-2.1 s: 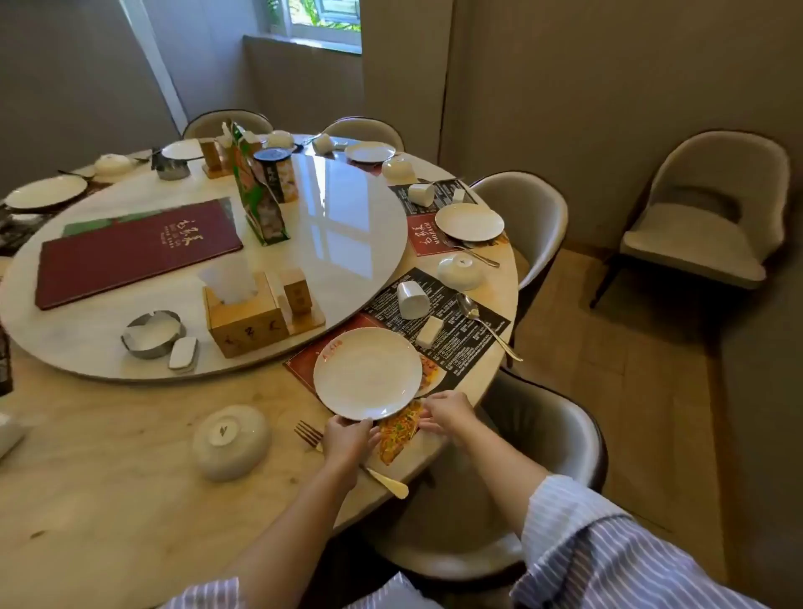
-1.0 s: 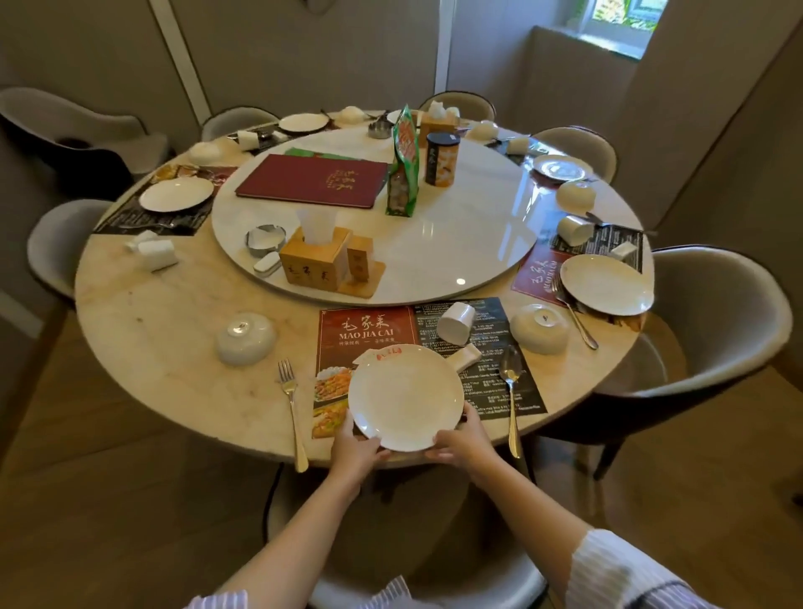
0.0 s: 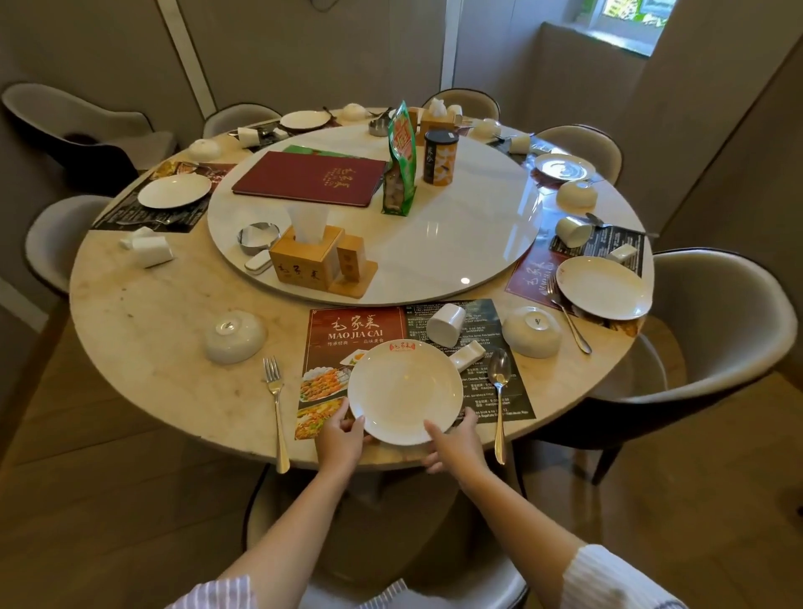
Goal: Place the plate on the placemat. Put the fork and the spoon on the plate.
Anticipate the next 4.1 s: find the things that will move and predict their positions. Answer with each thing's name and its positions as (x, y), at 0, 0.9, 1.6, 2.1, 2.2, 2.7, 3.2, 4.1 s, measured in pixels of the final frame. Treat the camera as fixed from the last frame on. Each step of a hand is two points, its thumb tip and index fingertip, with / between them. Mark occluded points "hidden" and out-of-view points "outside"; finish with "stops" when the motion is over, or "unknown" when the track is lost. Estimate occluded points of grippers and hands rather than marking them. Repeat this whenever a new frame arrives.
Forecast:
metal fork: (277, 413) (279, 414) (312, 406) (391, 411) stops
metal spoon: (499, 402) (488, 396) (423, 410) stops
white teacup: (445, 324) (445, 324) (445, 324) (445, 324) (445, 324) (445, 324) (445, 324) (478, 298)
left hand: (361, 415)/(343, 397) (285, 467)/(269, 459) (323, 454)/(321, 445) (388, 467)/(388, 457) (389, 468)/(389, 458) (390, 470)/(389, 462) (337, 399)/(324, 392) (335, 398)/(321, 379)
right hand: (427, 425)/(460, 400) (490, 449)/(483, 451) (433, 465)/(425, 468) (427, 466)/(420, 470) (426, 465)/(419, 469) (433, 455)/(432, 466) (467, 364)/(457, 342) (479, 312)/(480, 279)

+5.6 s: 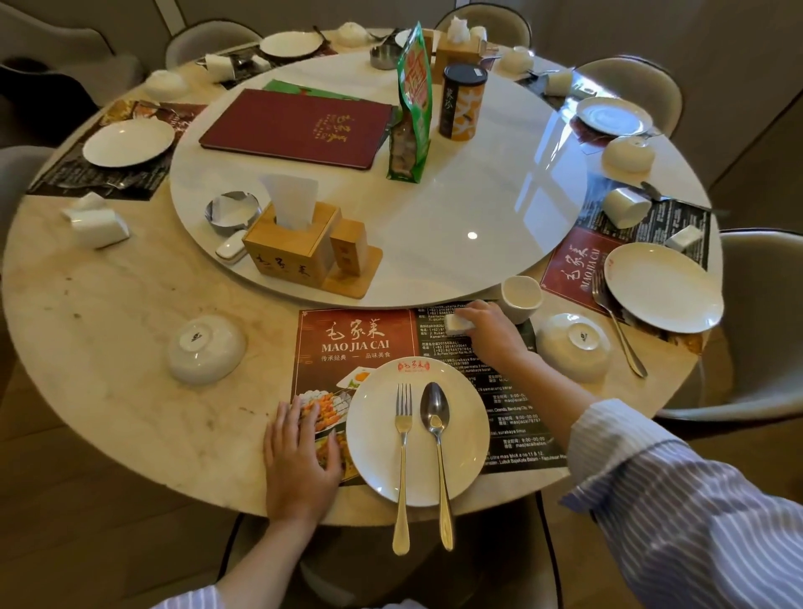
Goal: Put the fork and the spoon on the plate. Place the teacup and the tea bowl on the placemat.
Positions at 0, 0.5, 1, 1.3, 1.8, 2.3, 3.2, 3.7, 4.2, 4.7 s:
small white bowl: (205, 349) (205, 349) (205, 349) (205, 349) (206, 349) (220, 338) (305, 334) stops
left hand: (333, 437)/(314, 407) (331, 438)/(315, 408) (310, 423)/(297, 399) (185, 375)/(177, 371) (175, 341)/(169, 356) (173, 328)/(209, 352) (262, 325)/(272, 326) (268, 332)/(272, 330) (318, 330)/(301, 294) (588, 406)/(560, 315)
right hand: (476, 332)/(459, 305) (470, 326)/(456, 299) (361, 346)/(361, 337) (285, 344)/(283, 350) (245, 341)/(239, 343) (223, 332)/(223, 334) (328, 359)/(327, 347) (331, 360)/(330, 339) (387, 344)/(411, 310) (695, 428)/(760, 356)

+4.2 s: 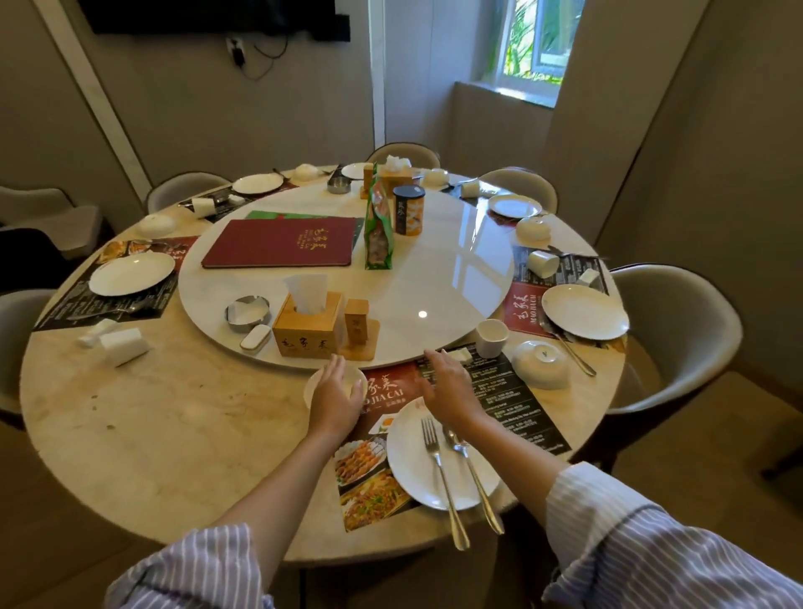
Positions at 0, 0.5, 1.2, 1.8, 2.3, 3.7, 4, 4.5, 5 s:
white teacup: (543, 264) (543, 264) (543, 264) (543, 264) (543, 264) (524, 239) stops
left hand: (360, 377)/(338, 354) (563, 375)/(529, 321) (716, 344)/(672, 301) (612, 286)/(577, 266) (574, 283)/(541, 271) (570, 260)/(530, 271) (570, 260)/(529, 274) (576, 292)/(553, 295) (607, 328)/(589, 334)
right hand: (415, 375)/(425, 349) (625, 368)/(641, 319) (775, 326)/(786, 284) (645, 264)/(641, 240) (595, 259)/(582, 242) (539, 241)/(515, 231) (539, 241)/(512, 227) (582, 265)/(578, 264) (601, 293)/(587, 289)

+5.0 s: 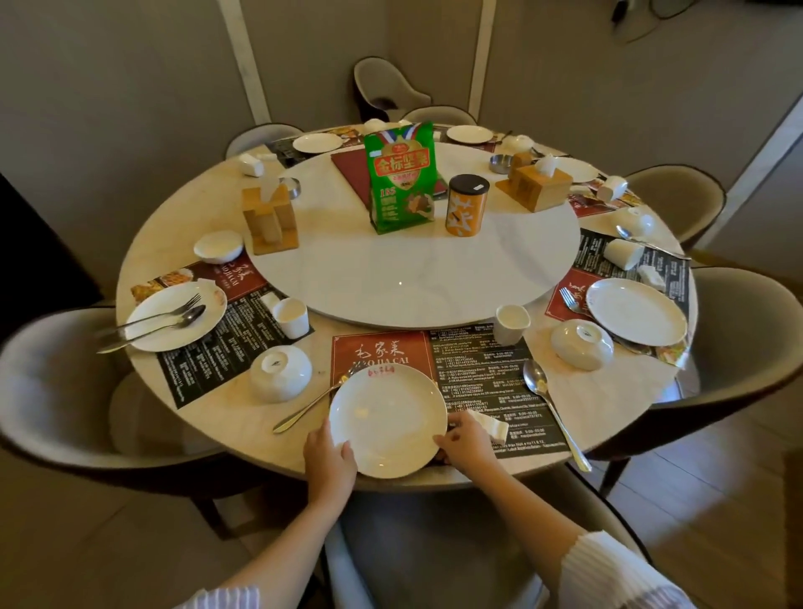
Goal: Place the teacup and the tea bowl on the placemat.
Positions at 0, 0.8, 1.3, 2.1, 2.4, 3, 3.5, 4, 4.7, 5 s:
white plate with red logo: (388, 419) (433, 419) stops
metal fork: (310, 406) (310, 406) (310, 406) (310, 406) (310, 406) (310, 406) (310, 406) (325, 397) (378, 423) (412, 434)
metal spoon: (553, 412) (553, 412) (553, 412) (553, 412) (553, 412) (541, 388) (530, 407) (455, 433) stops
white chopstick rest: (491, 426) (491, 426) (506, 415) (449, 344) (448, 342) (454, 340) stops
left hand: (347, 440)/(326, 416) (392, 435)/(374, 407) (361, 432)/(355, 410) (366, 427)/(357, 408) (366, 432)/(357, 410) (366, 435)/(357, 411) (355, 430)/(352, 407) (300, 423)/(306, 407) (382, 440)/(378, 432) (419, 469)/(415, 462)
right hand: (435, 438)/(444, 422) (479, 439)/(485, 411) (522, 429)/(501, 400) (476, 346)/(454, 330) (474, 346)/(451, 331) (542, 394)/(544, 383) (533, 411)/(529, 415) (454, 438)/(456, 437) stops

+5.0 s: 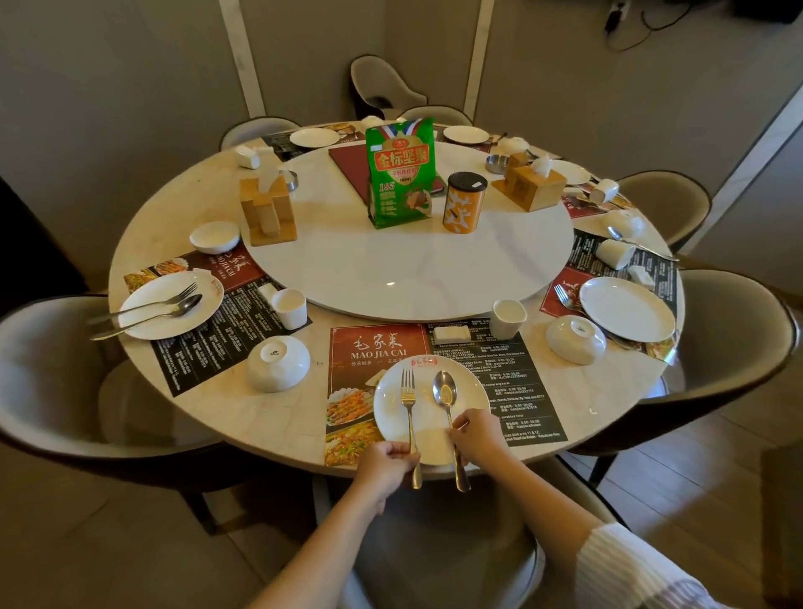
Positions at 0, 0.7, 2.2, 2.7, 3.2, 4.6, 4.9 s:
small white bowl: (277, 363) (277, 363) (277, 363) (279, 364) (307, 343) (340, 336) (336, 332)
left hand: (418, 457)/(414, 451) (427, 462)/(417, 454) (333, 401)/(321, 402) (261, 347)/(253, 355) (281, 324)/(287, 336) (310, 341)/(304, 327) (323, 353)/(315, 334)
right hand: (450, 429)/(454, 428) (453, 429)/(456, 427) (379, 389)/(384, 384) (303, 348)/(310, 352) (324, 326)/(320, 332) (346, 349)/(363, 328) (356, 357)/(374, 334)

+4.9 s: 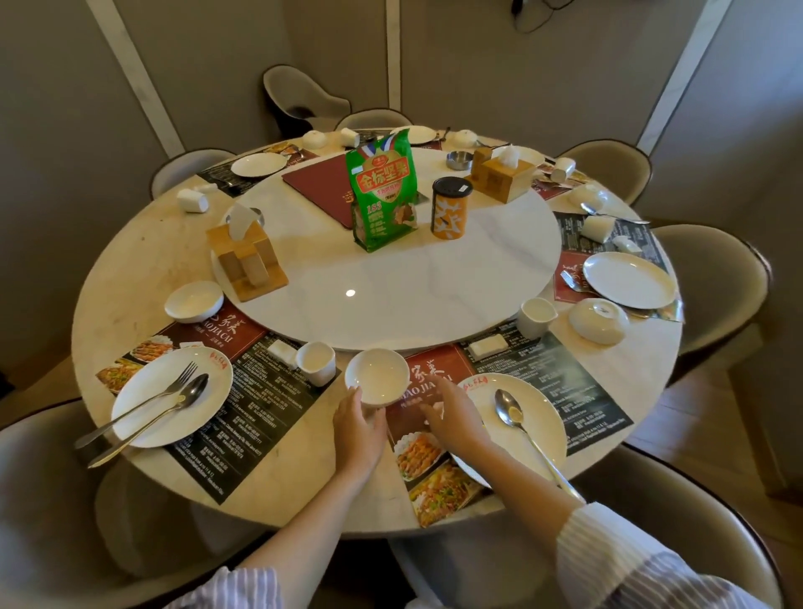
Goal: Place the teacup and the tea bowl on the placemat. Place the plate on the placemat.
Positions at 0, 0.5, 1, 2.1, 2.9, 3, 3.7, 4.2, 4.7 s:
white teacup: (597, 229) (597, 229) (597, 229) (597, 229) (597, 229) (597, 229) (597, 229) (597, 231) (566, 211)
left hand: (382, 407)/(363, 387) (577, 493)/(528, 437) outside/(766, 442) (766, 271)/(722, 243) (688, 241)/(653, 232) (674, 245)/(639, 238) (635, 276)/(607, 276) (646, 273)/(631, 284) (644, 276)/(631, 291)
right hand: (421, 402)/(429, 372) (633, 481)/(644, 431) outside outside (709, 230)/(690, 206) (694, 236)/(673, 215) (629, 229)/(605, 223) (613, 225)/(597, 228) (585, 211)/(560, 201)

